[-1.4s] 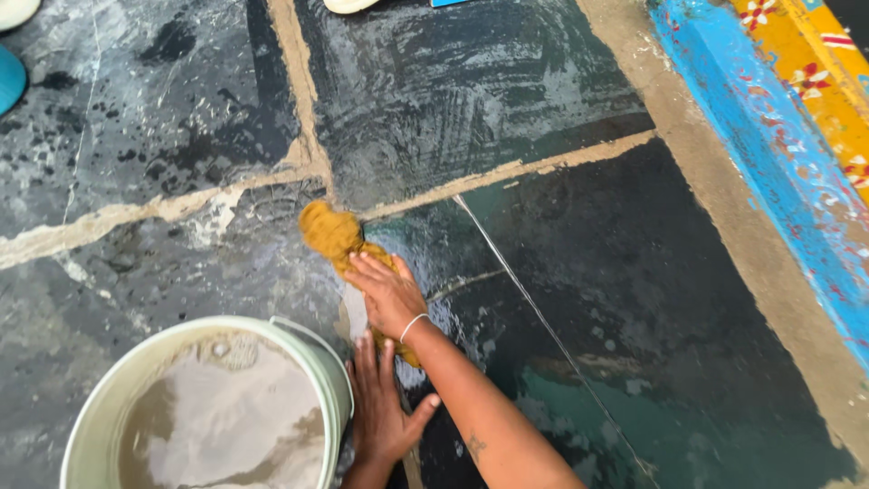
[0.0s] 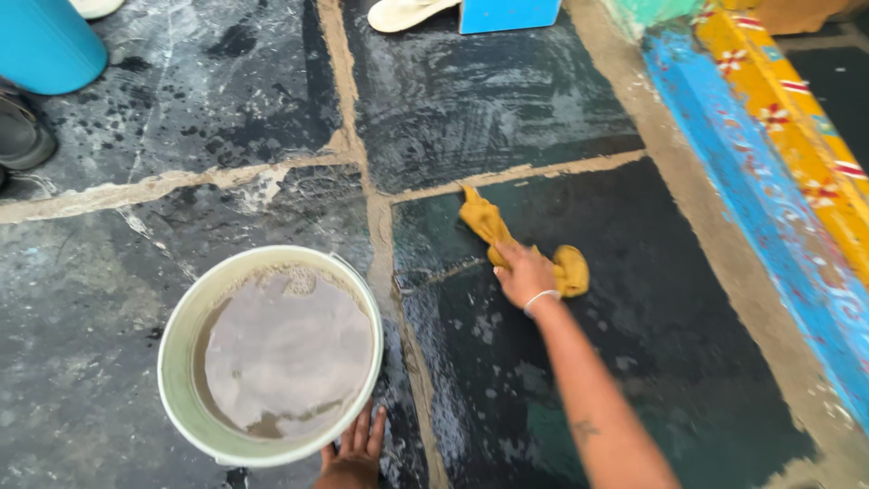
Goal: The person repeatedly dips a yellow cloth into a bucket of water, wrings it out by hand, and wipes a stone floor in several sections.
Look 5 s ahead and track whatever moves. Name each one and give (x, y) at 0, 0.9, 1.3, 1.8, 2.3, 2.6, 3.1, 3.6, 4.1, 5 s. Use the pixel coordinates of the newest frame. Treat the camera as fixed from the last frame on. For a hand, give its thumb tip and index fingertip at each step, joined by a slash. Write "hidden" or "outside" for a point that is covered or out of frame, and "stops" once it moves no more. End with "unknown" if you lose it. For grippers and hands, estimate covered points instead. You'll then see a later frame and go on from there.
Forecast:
yellow cloth: (516, 250) (458, 268) (487, 257) (472, 394) (515, 455) (461, 254) (472, 219) (569, 364) (649, 450) (423, 320)
left hand: (384, 474)/(378, 411) outside/(381, 411) outside/(379, 403) outside/(380, 393) outside/(381, 397) (389, 467)/(379, 402) (360, 457)/(366, 417) outside/(379, 399) outside/(375, 400) (382, 475)/(372, 405)
right hand: (500, 269)/(497, 245) (458, 301)/(435, 283) (464, 279)/(453, 277) (460, 449)/(471, 455) (508, 347)/(508, 346) (444, 222)/(469, 196) (457, 225)/(462, 196) (559, 381)/(572, 347) (616, 422)/(659, 414) (404, 357)/(393, 325)

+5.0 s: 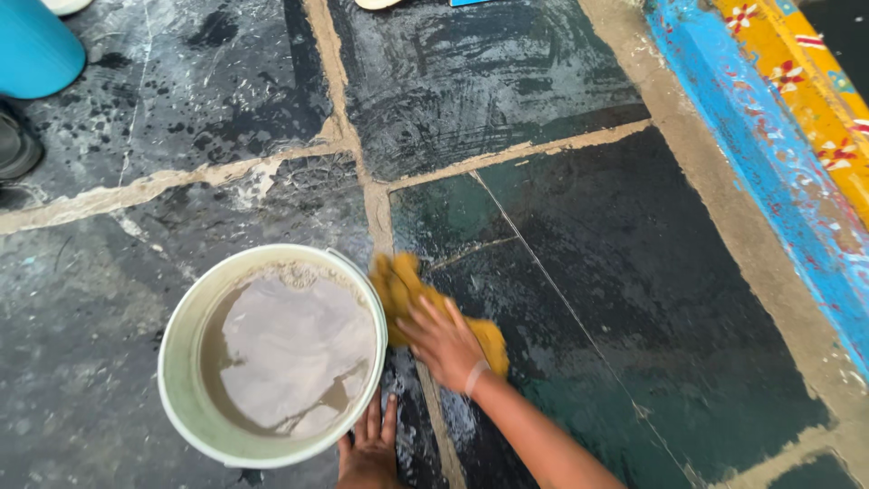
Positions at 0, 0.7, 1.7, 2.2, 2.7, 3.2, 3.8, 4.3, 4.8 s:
yellow cloth: (432, 312) (538, 481) (588, 346) (618, 475) (487, 439) outside outside (251, 432) (328, 357)
pale green bucket of water: (272, 356) (272, 356) (272, 356) (272, 356) (272, 356) (272, 356) (304, 363) (301, 392) (313, 398)
left hand: (402, 466)/(387, 398) outside/(392, 394) outside/(389, 403) outside/(381, 403) outside/(402, 401) outside outside/(316, 454) outside (274, 388)/(281, 368)
right hand: (415, 351)/(402, 320) (534, 431)/(543, 440) (583, 364)/(592, 329) (566, 441)/(615, 432) (479, 481)/(486, 433) outside outside/(487, 453) (286, 426)/(295, 406) (331, 409)/(316, 378)

